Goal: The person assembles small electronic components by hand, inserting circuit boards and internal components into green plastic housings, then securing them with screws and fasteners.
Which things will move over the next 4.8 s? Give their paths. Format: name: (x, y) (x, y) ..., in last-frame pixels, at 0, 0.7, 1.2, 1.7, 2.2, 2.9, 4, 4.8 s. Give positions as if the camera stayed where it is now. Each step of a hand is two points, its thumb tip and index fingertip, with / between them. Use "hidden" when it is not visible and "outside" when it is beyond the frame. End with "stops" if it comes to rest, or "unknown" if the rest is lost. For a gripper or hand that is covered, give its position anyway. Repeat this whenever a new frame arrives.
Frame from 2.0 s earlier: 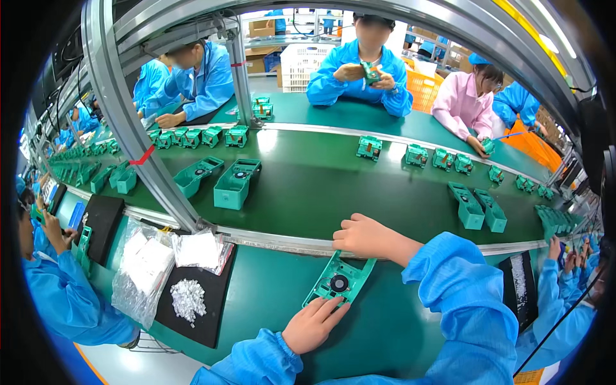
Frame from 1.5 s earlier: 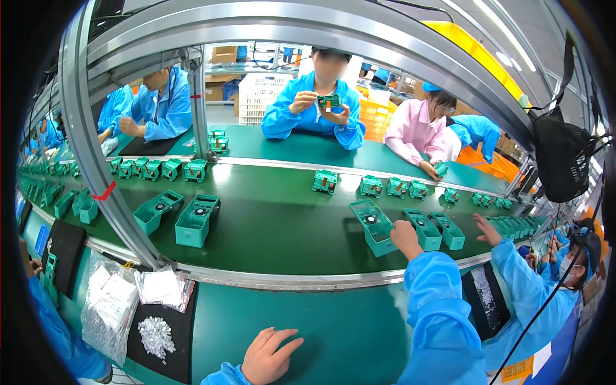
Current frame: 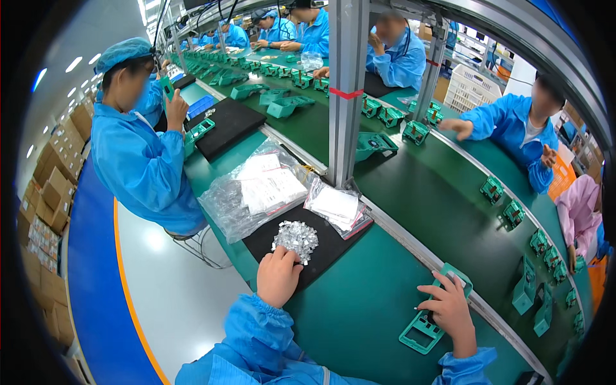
green plastic housing with speaker: (433, 313) (443, 304) (447, 298) (440, 304) (436, 309) (432, 308) (439, 305) (450, 307)
left hand: (298, 269)/(297, 262) (313, 264)/(315, 264) (423, 333)/(421, 336) (416, 362)/(427, 349) (407, 375)/(424, 359) (406, 370)/(420, 355) (397, 348)/(408, 345) (416, 332)/(422, 328)
right hand: (431, 307)/(423, 310) (419, 339)/(412, 331) (421, 336)/(430, 331) (453, 324)/(460, 322) (445, 304)/(450, 307) (475, 308)/(485, 296) outside (420, 333)/(418, 330)

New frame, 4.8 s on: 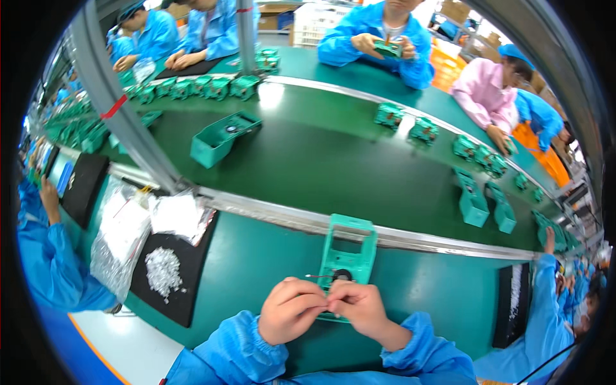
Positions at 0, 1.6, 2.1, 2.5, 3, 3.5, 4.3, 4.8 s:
green plastic housing with speaker: (346, 265) (346, 265) (344, 264) (348, 263) (350, 263) (349, 264) (361, 269) (380, 178)
left hand: (324, 306)/(324, 302) (320, 307)/(323, 304) (335, 300)/(343, 297) (332, 298)/(338, 294) (333, 295)/(336, 289) (330, 290)/(333, 280) (335, 286)/(336, 274) (281, 282)/(280, 275)
right hand: (327, 307)/(324, 304) (356, 285)/(354, 279) (355, 237)/(355, 223) (350, 236)/(350, 224) (347, 236)/(349, 225) (345, 236)/(347, 223) (347, 223)/(334, 210) (406, 186)/(406, 183)

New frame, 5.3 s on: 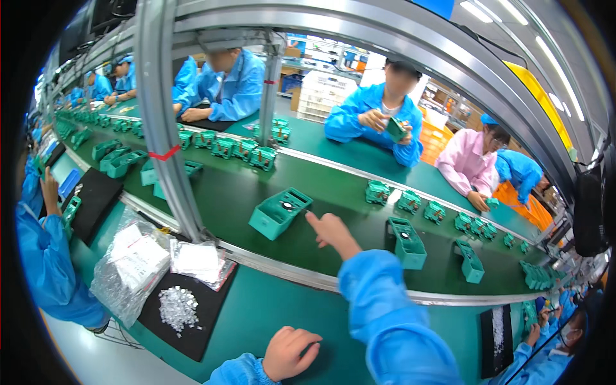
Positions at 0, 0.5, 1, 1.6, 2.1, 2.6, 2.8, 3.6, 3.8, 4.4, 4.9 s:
green plastic housing with speaker: (280, 213) (331, 305) (339, 324) (344, 319) (344, 319) (342, 318) (342, 320) (343, 317) (343, 317) (343, 317) (347, 323)
left hand: (316, 347)/(318, 340) (189, 332)/(186, 326) (217, 325)/(216, 324) (352, 341)/(353, 338) (347, 346)/(350, 344) (339, 366)/(352, 355) (343, 375)/(359, 366) outside outside (345, 364)/(349, 363) (354, 383)/(354, 377)
right hand: (314, 219)/(323, 227) (338, 271)/(331, 272) (335, 346)/(314, 344) (350, 344)/(358, 340) (353, 345)/(358, 342) (381, 308)/(384, 309) (408, 309)/(410, 310) outside outside (347, 365)/(351, 360) (356, 319)/(360, 318)

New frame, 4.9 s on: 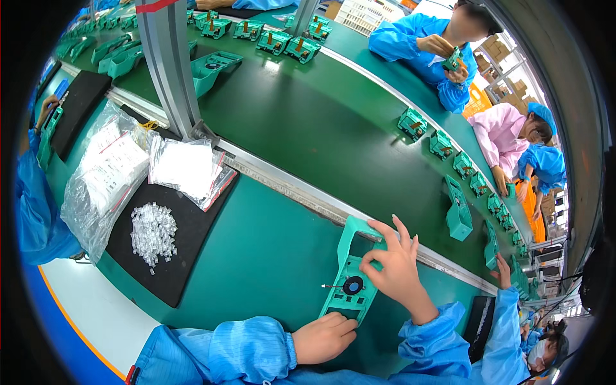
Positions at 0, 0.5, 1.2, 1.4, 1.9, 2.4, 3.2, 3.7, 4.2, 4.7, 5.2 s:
green plastic housing with speaker: (355, 273) (353, 271) (362, 277) (364, 278) (372, 287) (376, 288) (376, 288) (375, 287) (363, 283) stops
left hand: (346, 344)/(348, 338) (343, 339)/(345, 334) (338, 340)/(342, 337) (338, 340)/(343, 337) (344, 339)/(361, 326) (357, 370)/(366, 367) (356, 356)/(365, 355) (352, 328)/(362, 327) (351, 312)/(361, 309) (349, 312)/(358, 308) (356, 307)/(360, 302)
right hand: (365, 269)/(370, 269) (362, 263)/(368, 256) (470, 342)/(473, 342) (469, 337)/(469, 338) (455, 336)/(458, 339) (377, 373)/(362, 365) (367, 355)/(361, 353) (412, 271)/(413, 265) (381, 257)/(390, 242) unknown

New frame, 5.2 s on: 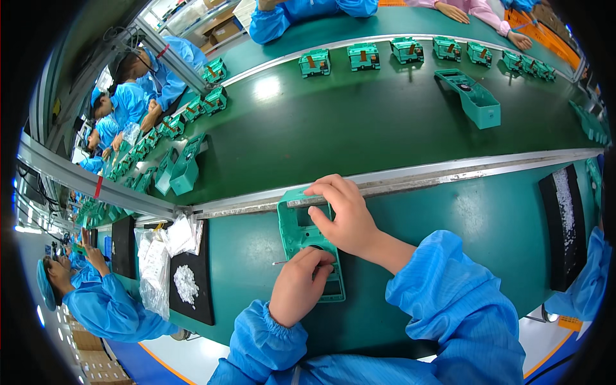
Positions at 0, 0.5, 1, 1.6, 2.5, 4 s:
left hand: (328, 268)/(330, 262) (332, 274)/(333, 267) (289, 256)/(298, 253) (294, 256)/(294, 253) (327, 269)/(328, 262) (326, 260)/(327, 255)
right hand: (315, 211)/(311, 195) (315, 209)/(310, 192) (299, 260)/(297, 257) (301, 254)/(302, 249) (315, 194)/(312, 181) (311, 195)/(310, 188)

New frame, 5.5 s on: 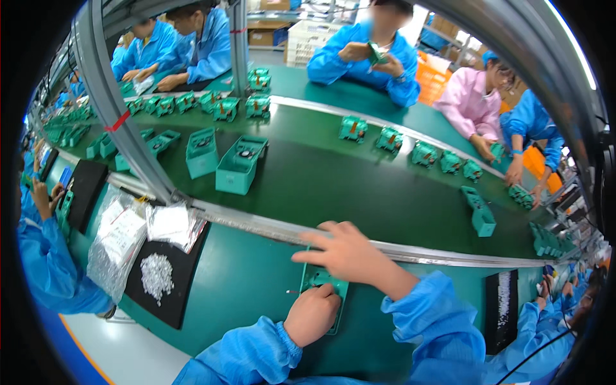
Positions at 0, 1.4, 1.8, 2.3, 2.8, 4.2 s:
green plastic housing with speaker: (323, 284) (440, 214) stops
green plastic housing with speaker: (241, 164) (268, 157) (313, 300) (304, 293) (321, 284) (332, 281)
left hand: (332, 308)/(333, 307) (258, 307)/(258, 296) (173, 302)/(167, 297) (235, 319)/(234, 317) (331, 319)/(334, 318) (349, 352)/(348, 344)
right hand: (324, 260)/(301, 257) (285, 168)/(285, 168) (330, 258)/(313, 265) (294, 325)/(280, 322) (332, 321)/(339, 318) (340, 273)/(345, 272)

